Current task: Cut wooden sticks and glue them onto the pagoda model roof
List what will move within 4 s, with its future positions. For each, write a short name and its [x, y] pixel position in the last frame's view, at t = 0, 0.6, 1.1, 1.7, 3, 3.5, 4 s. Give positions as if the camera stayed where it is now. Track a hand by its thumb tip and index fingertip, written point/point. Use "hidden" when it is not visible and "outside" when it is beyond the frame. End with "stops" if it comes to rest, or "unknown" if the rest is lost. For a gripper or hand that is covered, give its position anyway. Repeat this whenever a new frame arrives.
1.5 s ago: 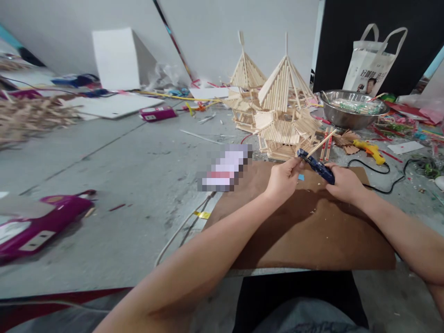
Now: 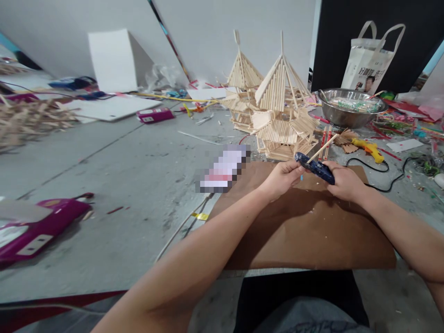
blue pipe cutter: [318, 168] [317, 170] [321, 182] [318, 181] [331, 166] [342, 165] [342, 165]
wooden stick: [311, 159] [309, 158] [307, 170] [304, 172] [300, 168] [299, 170] [296, 179]
left hand: [309, 168]/[309, 174] [308, 165]/[307, 173] [305, 174]/[305, 184] [302, 178]/[303, 186] [303, 171]/[305, 177] stops
right hand: [329, 184]/[318, 165] [327, 184]/[321, 170] [324, 192]/[326, 195] [325, 195]/[330, 198] [325, 157]/[323, 157] [316, 158]/[312, 157] [315, 160]/[315, 161]

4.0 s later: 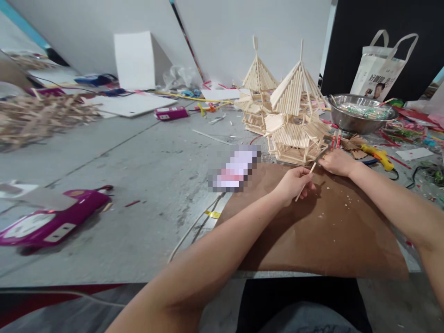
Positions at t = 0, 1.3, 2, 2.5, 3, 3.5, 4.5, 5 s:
wooden stick: [305, 182] [312, 185] [314, 183] [307, 171] [307, 165] [313, 172] [315, 164] [315, 163]
wooden stick: hidden [316, 178] [317, 175] [309, 170] [309, 164] [315, 170] [316, 163] [316, 163]
left hand: [314, 175]/[312, 178] [319, 175]/[320, 183] [323, 175]/[318, 181] [312, 163]/[308, 169] [313, 164]/[310, 170] [308, 173]/[308, 176] [322, 175]/[316, 177] [324, 177]/[322, 178]
right hand: [324, 164]/[324, 165] [317, 171]/[319, 166] [320, 165]/[322, 164] [311, 177]/[313, 183] [314, 175]/[314, 181] [323, 170]/[321, 176] [312, 189]/[314, 152] [313, 188]/[313, 154]

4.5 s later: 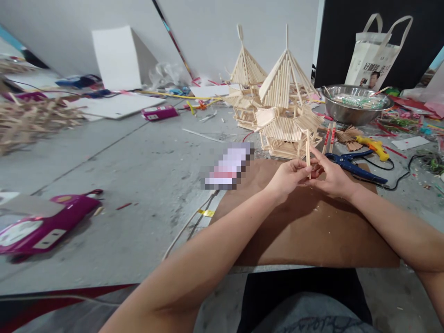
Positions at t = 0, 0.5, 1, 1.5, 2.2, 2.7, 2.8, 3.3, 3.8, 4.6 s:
blue pipe cutter: [347, 163] [347, 163] [347, 163] [347, 163] [346, 159] [368, 132] [361, 137] [356, 142] [330, 161] [327, 164]
wooden stick: [308, 157] [308, 157] [318, 162] [317, 164] [307, 163] [317, 161] [319, 162] [317, 162] [311, 157] [312, 161]
wooden stick: [309, 156] [309, 156] [320, 162] [318, 163] [309, 162] [318, 161] [320, 161] [318, 163] [313, 158] [314, 161]
left hand: [315, 168]/[309, 171] [317, 170]/[316, 172] [317, 180]/[318, 185] [314, 177]/[315, 185] [309, 167]/[310, 172] [317, 172]/[316, 182] [316, 173]/[316, 182] [312, 172]/[313, 177] [304, 168]/[304, 174] [302, 171]/[302, 172]
right hand: [307, 183]/[307, 146] [307, 182]/[306, 147] [312, 163]/[315, 165] [310, 169]/[313, 172] [353, 167]/[355, 165] [353, 153]/[354, 152] [348, 159]/[346, 152] [342, 163]/[334, 157] [337, 175]/[329, 158] [336, 179]/[328, 161]

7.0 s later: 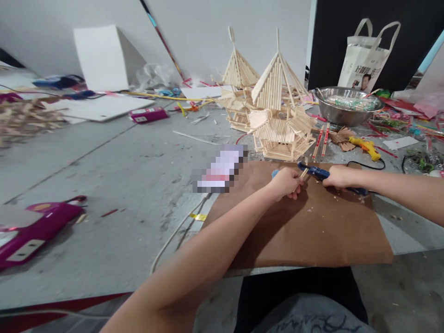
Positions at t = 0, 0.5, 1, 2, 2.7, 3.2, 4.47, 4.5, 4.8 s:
blue pipe cutter: [321, 175] [330, 170] [328, 164] stops
wooden stick: [302, 178] [298, 177] [300, 173] [300, 169] [290, 115] [286, 99] [288, 106] stops
left hand: [304, 181]/[303, 187] [304, 176]/[301, 182] [307, 172]/[307, 174] [307, 169]/[307, 174] [290, 122]/[292, 126] [290, 105]/[289, 117] [287, 114]/[282, 116] [287, 114]/[282, 116] [283, 119]/[277, 118]
right hand: [325, 186]/[333, 190] [326, 181]/[336, 179] [324, 164]/[326, 154] [315, 158]/[316, 162] [316, 133]/[315, 133] [283, 82]/[289, 87] [283, 90]/[290, 89] stops

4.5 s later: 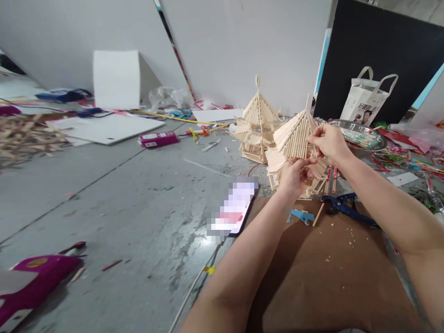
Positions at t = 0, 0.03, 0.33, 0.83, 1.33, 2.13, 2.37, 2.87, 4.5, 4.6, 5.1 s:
blue pipe cutter: [343, 205] [343, 205] [343, 205] [343, 205] [343, 205] [343, 205] [343, 205] [344, 204] hidden [371, 197] [366, 201]
wooden stick: [310, 152] [310, 152] [309, 151] [310, 151] [311, 151] [320, 156] [337, 177] [329, 199] [345, 228] [343, 221] [336, 215]
left hand: [311, 161]/[305, 161] [311, 162]/[305, 161] [307, 166]/[301, 163] [310, 156]/[307, 159] [312, 160]/[304, 161] [322, 170]/[317, 174] [338, 185]/[336, 185] [337, 198]/[326, 201] [346, 225]/[344, 224] [342, 219]/[340, 219] [334, 219]/[334, 219]
right hand: [306, 137]/[312, 136] [306, 137]/[312, 136] [305, 136]/[312, 136] [305, 138]/[311, 137] [305, 139]/[313, 136] [319, 138]/[324, 141] [338, 167]/[339, 166] [347, 215]/[348, 208] unknown

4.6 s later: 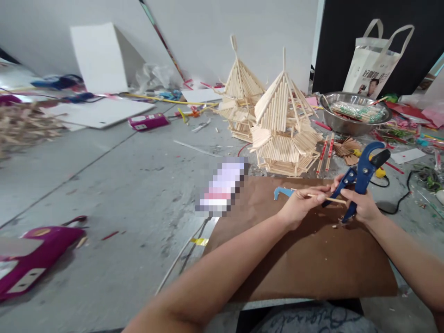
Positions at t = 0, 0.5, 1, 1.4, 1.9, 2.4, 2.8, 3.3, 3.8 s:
blue pipe cutter: [361, 174] [356, 179] [337, 188] [335, 191] [333, 192] [334, 192] [332, 190] [330, 188] [337, 180]
wooden stick: [328, 199] [323, 194] [313, 187] [313, 193] [316, 192] [316, 191] [313, 191] [311, 189] [313, 182]
left hand: [326, 197]/[326, 198] [321, 197]/[321, 198] [310, 190]/[309, 194] [313, 194]/[311, 201] [312, 195]/[311, 202] [313, 195]/[312, 202] [314, 192]/[312, 201] [313, 191]/[312, 199] [310, 185]/[307, 194]
right hand: [342, 191]/[338, 185] [334, 190]/[335, 190] [337, 196]/[335, 180] [331, 201]/[332, 186] [331, 203]/[331, 187] [336, 203]/[333, 190] [336, 201]/[333, 189] [337, 200]/[334, 189] [337, 189]/[342, 180]

